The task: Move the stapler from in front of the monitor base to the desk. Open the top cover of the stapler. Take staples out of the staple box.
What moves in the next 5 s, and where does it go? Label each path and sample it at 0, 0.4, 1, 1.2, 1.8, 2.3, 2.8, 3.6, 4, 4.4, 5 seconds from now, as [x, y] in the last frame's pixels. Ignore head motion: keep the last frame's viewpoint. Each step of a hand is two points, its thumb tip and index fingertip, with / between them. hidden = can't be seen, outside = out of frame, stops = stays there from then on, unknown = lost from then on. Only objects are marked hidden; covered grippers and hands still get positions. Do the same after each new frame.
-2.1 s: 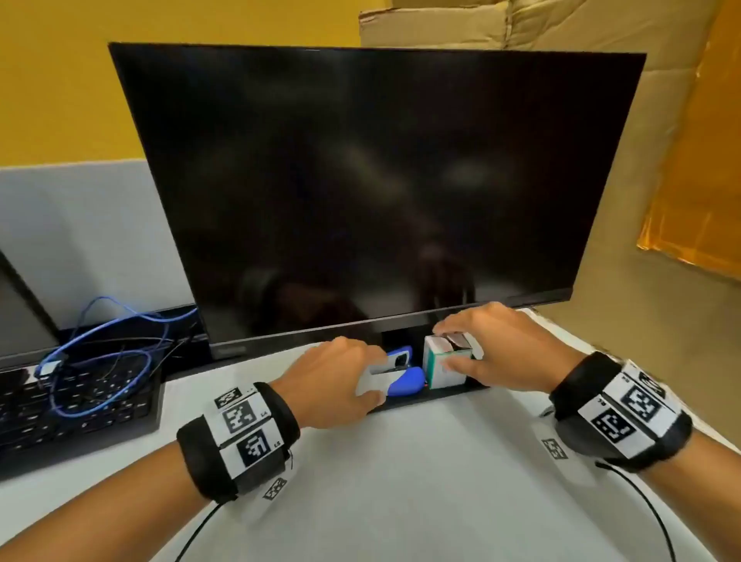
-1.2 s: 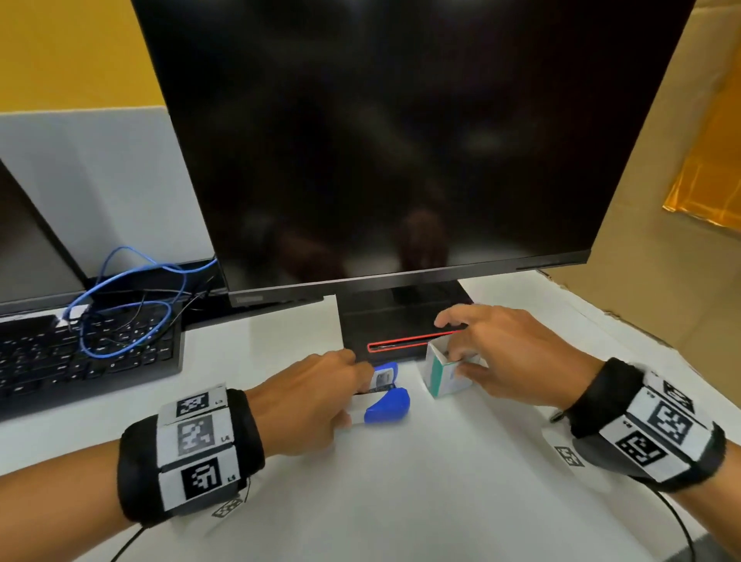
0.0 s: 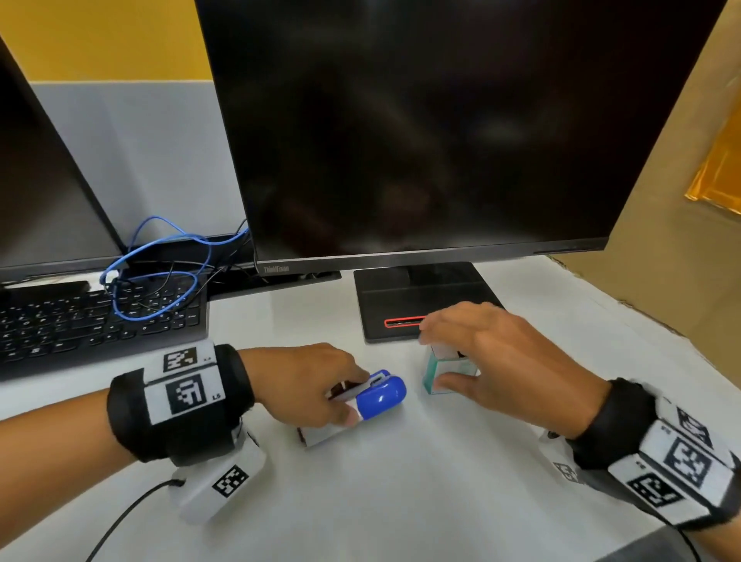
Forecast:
blue and white stapler: [352, 409] [352, 417] [362, 408] [349, 403] [309, 417] [308, 420] [309, 422] [352, 418] stops
white and green staple box: [447, 370] [457, 352] [457, 352] [457, 352] [457, 352] [457, 352] [457, 352] [451, 371] stops
left hand: [354, 415]/[350, 398] [349, 412]/[361, 405] [372, 391]/[366, 386] [353, 386]/[345, 369] [245, 406]/[250, 398] [235, 422]/[238, 412] [284, 420]/[283, 394] [447, 358]/[448, 339] [449, 354]/[465, 342] [438, 359]/[428, 349] [442, 358]/[426, 357]
right hand: [430, 385]/[411, 337] [393, 403]/[382, 387] [389, 428]/[376, 370] [391, 426]/[377, 366] [387, 418]/[381, 400] [389, 419]/[380, 398] [394, 419]/[387, 394] [458, 355]/[438, 344] [477, 345]/[462, 354] [461, 348]/[461, 355] [443, 356]/[446, 342]

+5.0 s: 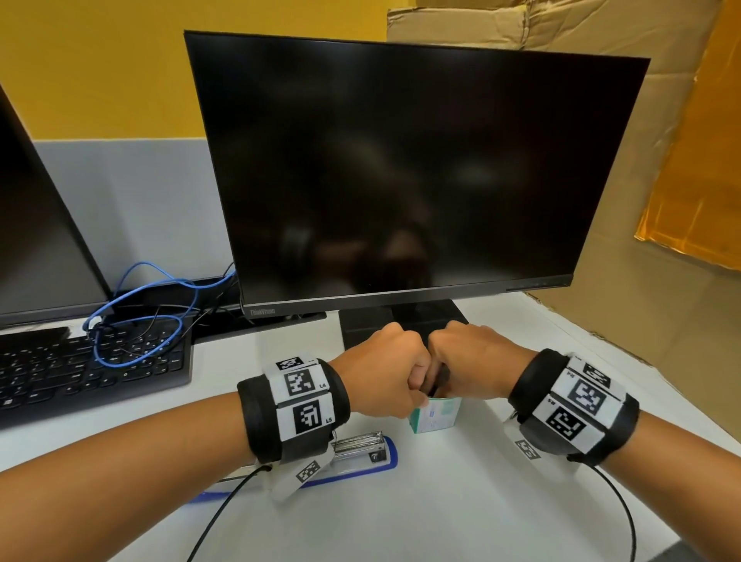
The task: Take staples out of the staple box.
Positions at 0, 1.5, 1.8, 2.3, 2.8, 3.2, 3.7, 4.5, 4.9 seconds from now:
white and green staple box: [434, 410] [434, 411] [434, 411] [434, 410] [433, 411] [433, 409] [426, 400] [419, 401] [419, 401]
strip of metal staples: hidden hidden hidden hidden hidden hidden [419, 346] [405, 363] [356, 416]
left hand: [425, 395]/[409, 394] [427, 390]/[412, 393] [428, 390]/[412, 391] [425, 388]/[412, 389] [425, 390]/[410, 391] [425, 389]/[414, 388] [428, 390]/[420, 335] [414, 393]/[410, 355] [362, 422]/[356, 415]
right hand: [425, 393]/[428, 379] [427, 395]/[428, 385] [426, 397]/[422, 386] [426, 390]/[418, 384] [421, 394]/[418, 382] [431, 391]/[424, 388] [425, 355]/[418, 346] [409, 374]/[406, 363] [362, 427]/[357, 420]

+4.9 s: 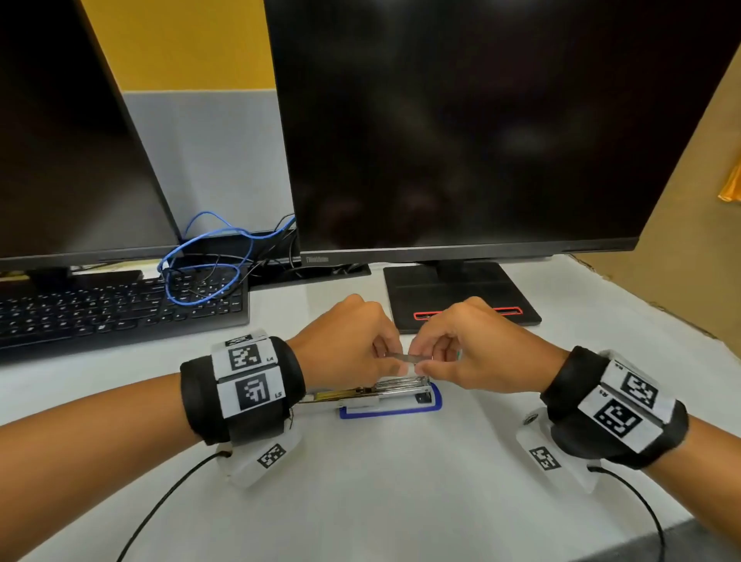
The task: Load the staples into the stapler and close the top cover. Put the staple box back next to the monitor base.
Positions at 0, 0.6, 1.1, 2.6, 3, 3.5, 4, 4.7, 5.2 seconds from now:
blue and white stapler: [353, 401] [353, 401] [353, 401] [373, 396] [383, 384] [399, 389] [399, 391] [384, 378] [329, 356]
white and green staple box: [486, 329] [486, 329] [486, 329] [486, 329] [486, 329] [486, 329] [486, 329] [479, 356] [410, 352]
strip of metal staples: [406, 358] [399, 381] [398, 385] hidden hidden hidden hidden hidden hidden
left hand: [413, 363]/[406, 358] [399, 388]/[391, 385] [393, 397]/[388, 385] [347, 389]/[347, 354] [387, 383]/[372, 351] [403, 394]/[396, 368] [401, 392]/[395, 368] [390, 375]/[388, 347] [337, 354]/[334, 334]
right hand: [413, 367]/[408, 362] [404, 383]/[405, 378] [406, 391]/[401, 377] [405, 389]/[400, 380] [407, 391]/[404, 379] [413, 402]/[405, 363] [411, 396]/[412, 374] [474, 352]/[449, 317] [413, 338]/[392, 313]

